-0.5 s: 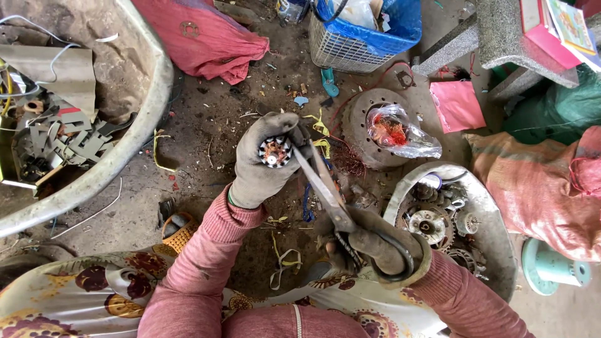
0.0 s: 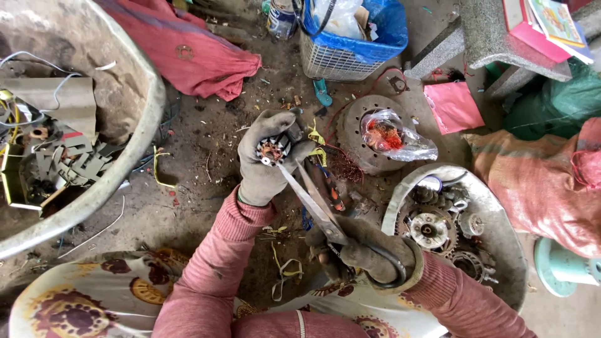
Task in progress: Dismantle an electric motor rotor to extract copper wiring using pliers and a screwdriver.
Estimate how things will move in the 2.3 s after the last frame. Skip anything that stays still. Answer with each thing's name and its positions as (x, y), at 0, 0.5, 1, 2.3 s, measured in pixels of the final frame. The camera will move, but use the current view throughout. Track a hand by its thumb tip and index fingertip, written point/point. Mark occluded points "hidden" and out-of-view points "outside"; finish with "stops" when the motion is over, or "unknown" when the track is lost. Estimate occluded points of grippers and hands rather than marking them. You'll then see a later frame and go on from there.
small motor rotor with copper windings: (273, 150) (287, 150) (292, 124) (293, 153)
large metal scissors with black handles: (332, 228) (338, 226) (328, 197) (336, 229)
left hand: (313, 153)/(294, 123) (323, 148)/(304, 124) (319, 113)/(294, 90) (321, 153)/(321, 127)
right hand: (353, 254)/(313, 239) (361, 248)/(316, 238) (352, 198)/(317, 205) (349, 257)/(312, 241)

